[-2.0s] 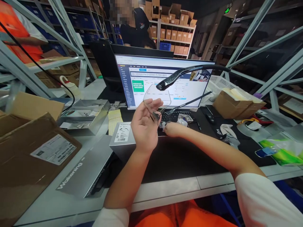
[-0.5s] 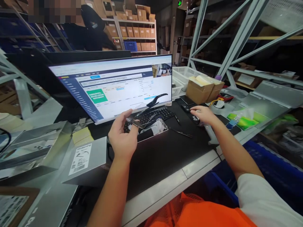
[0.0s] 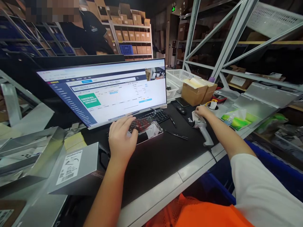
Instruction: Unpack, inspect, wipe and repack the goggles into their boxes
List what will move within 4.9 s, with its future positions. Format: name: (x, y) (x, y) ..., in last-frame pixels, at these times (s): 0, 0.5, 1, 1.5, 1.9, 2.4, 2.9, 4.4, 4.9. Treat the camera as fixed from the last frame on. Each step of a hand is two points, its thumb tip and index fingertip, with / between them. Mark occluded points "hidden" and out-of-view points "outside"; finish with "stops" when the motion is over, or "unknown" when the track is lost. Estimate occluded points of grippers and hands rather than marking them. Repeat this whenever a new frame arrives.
clear goggles with black arms: (143, 123) (142, 122) (141, 123) (144, 122) (136, 125) (135, 123) (137, 121) (137, 122) (131, 123)
light gray cleaning cloth: hidden (176, 101) (161, 109) hidden hidden hidden hidden hidden hidden
left hand: (133, 128)/(136, 118) (133, 130)/(137, 119) (133, 130)/(133, 119) (138, 131)/(140, 122) (131, 130)/(132, 122) (127, 128)/(127, 120) (125, 127)/(124, 119) (128, 126)/(125, 117) (123, 126)/(121, 117)

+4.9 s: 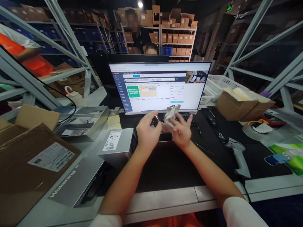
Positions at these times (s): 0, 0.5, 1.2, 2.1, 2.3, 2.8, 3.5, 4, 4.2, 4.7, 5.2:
clear goggles with black arms: (165, 120) (150, 116) (179, 122) (171, 125) (172, 123) (172, 125) (168, 132) (171, 125) (172, 127) (173, 123) (170, 122)
light gray cleaning cloth: (171, 116) (192, 130) (184, 128) (171, 125) (179, 122) (171, 131) (176, 128) (172, 131) (180, 126) (181, 121) (175, 125)
left hand: (158, 121)/(159, 112) (152, 122)/(152, 112) (175, 130)/(177, 124) (169, 130)/(160, 120) (168, 129)/(160, 119) (170, 130)/(163, 121) (171, 132)/(167, 121) (168, 128)/(164, 119) (171, 129)/(166, 120) (170, 127)/(165, 117) (167, 125)/(161, 116)
right hand: (173, 129)/(170, 131) (194, 113)/(195, 119) (187, 113)/(187, 117) (179, 122)/(171, 118) (186, 117)/(179, 113) (179, 121)/(171, 118) (181, 120)/(170, 116) (182, 120)/(174, 115) (183, 120)/(175, 114) (186, 118)/(177, 112) (183, 120)/(174, 115)

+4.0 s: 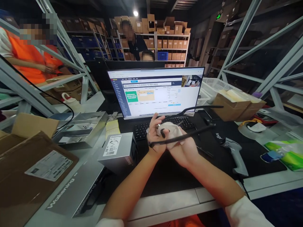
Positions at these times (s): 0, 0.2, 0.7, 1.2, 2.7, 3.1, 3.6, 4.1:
clear goggles with black arms: (170, 128) (171, 130) (172, 126) (169, 125) (162, 131) (167, 128) (168, 128) (166, 126)
light gray cleaning cloth: (171, 134) (179, 128) (180, 123) (174, 127) (172, 132) (178, 126) (168, 136) (168, 136)
left hand: (168, 131)/(163, 122) (170, 132)/(165, 123) (170, 130)/(164, 121) (166, 128)/(161, 119) (165, 132)/(161, 120) (165, 129)/(159, 118) (168, 131)/(162, 120) (165, 128)/(156, 120)
right hand: (180, 123)/(172, 118) (181, 122)/(173, 117) (184, 120)/(175, 115) (182, 122)/(172, 118) (178, 124)/(170, 121) (185, 120)/(175, 118) (172, 127)/(166, 125) (175, 125)/(166, 124)

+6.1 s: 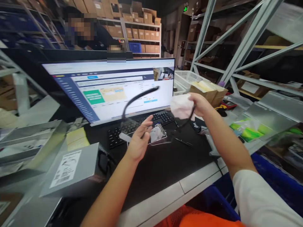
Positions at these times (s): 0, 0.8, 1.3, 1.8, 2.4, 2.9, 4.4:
clear goggles with black arms: (151, 125) (145, 134) (149, 143) (164, 143) (165, 132) (165, 140) (164, 133)
white paper tissue: (182, 107) (230, 93) (211, 95) (166, 147) (171, 141) (168, 136) (174, 143)
left hand: (149, 132)/(152, 124) (142, 137)/(137, 120) (143, 141)/(139, 123) (163, 146)/(163, 137) (164, 136)/(163, 132) (165, 144)/(163, 131) (167, 138)/(168, 134)
right hand: (187, 100)/(187, 100) (229, 102)/(230, 96) (208, 101)/(204, 96) (157, 135)/(163, 140) (238, 118)/(239, 114) unknown

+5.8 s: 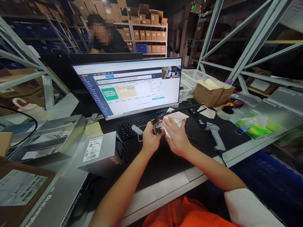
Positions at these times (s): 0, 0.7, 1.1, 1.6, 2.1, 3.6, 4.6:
clear goggles with black arms: (166, 123) (166, 121) (165, 119) (164, 122) (156, 120) (175, 134) (169, 136)
white paper tissue: (175, 121) (169, 120) (167, 122) (172, 126) (186, 120) (189, 118) (187, 123)
left hand: (164, 128)/(160, 119) (163, 127)/(160, 119) (164, 125)/(159, 120) (162, 123)/(159, 121) (153, 121)/(149, 114) (166, 132)/(169, 125) (164, 131)/(166, 124)
right hand: (167, 135)/(160, 122) (163, 134)/(157, 122) (159, 136)/(158, 124) (167, 137)/(164, 128) (184, 131)/(179, 125) (201, 114)/(190, 108) (198, 116)/(183, 112)

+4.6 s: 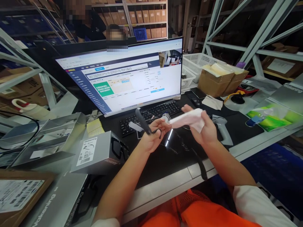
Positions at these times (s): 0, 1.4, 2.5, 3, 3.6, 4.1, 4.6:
clear goggles with black arms: (168, 136) (165, 124) (164, 122) (171, 127) (175, 127) (171, 122) (174, 135)
white paper tissue: (188, 119) (221, 115) (179, 127) (177, 135) (181, 134) (203, 117) hidden
left hand: (161, 131)/(164, 121) (161, 127)/(154, 119) (158, 123)/(150, 116) (164, 128)/(164, 121) (166, 129)/(167, 121) (165, 123)/(161, 117) (168, 131)/(175, 129)
right hand: (203, 111)/(184, 106) (240, 125)/(237, 104) (193, 116)/(183, 117) (187, 128)/(170, 125) (186, 129)/(173, 123) (220, 112)/(207, 108) unknown

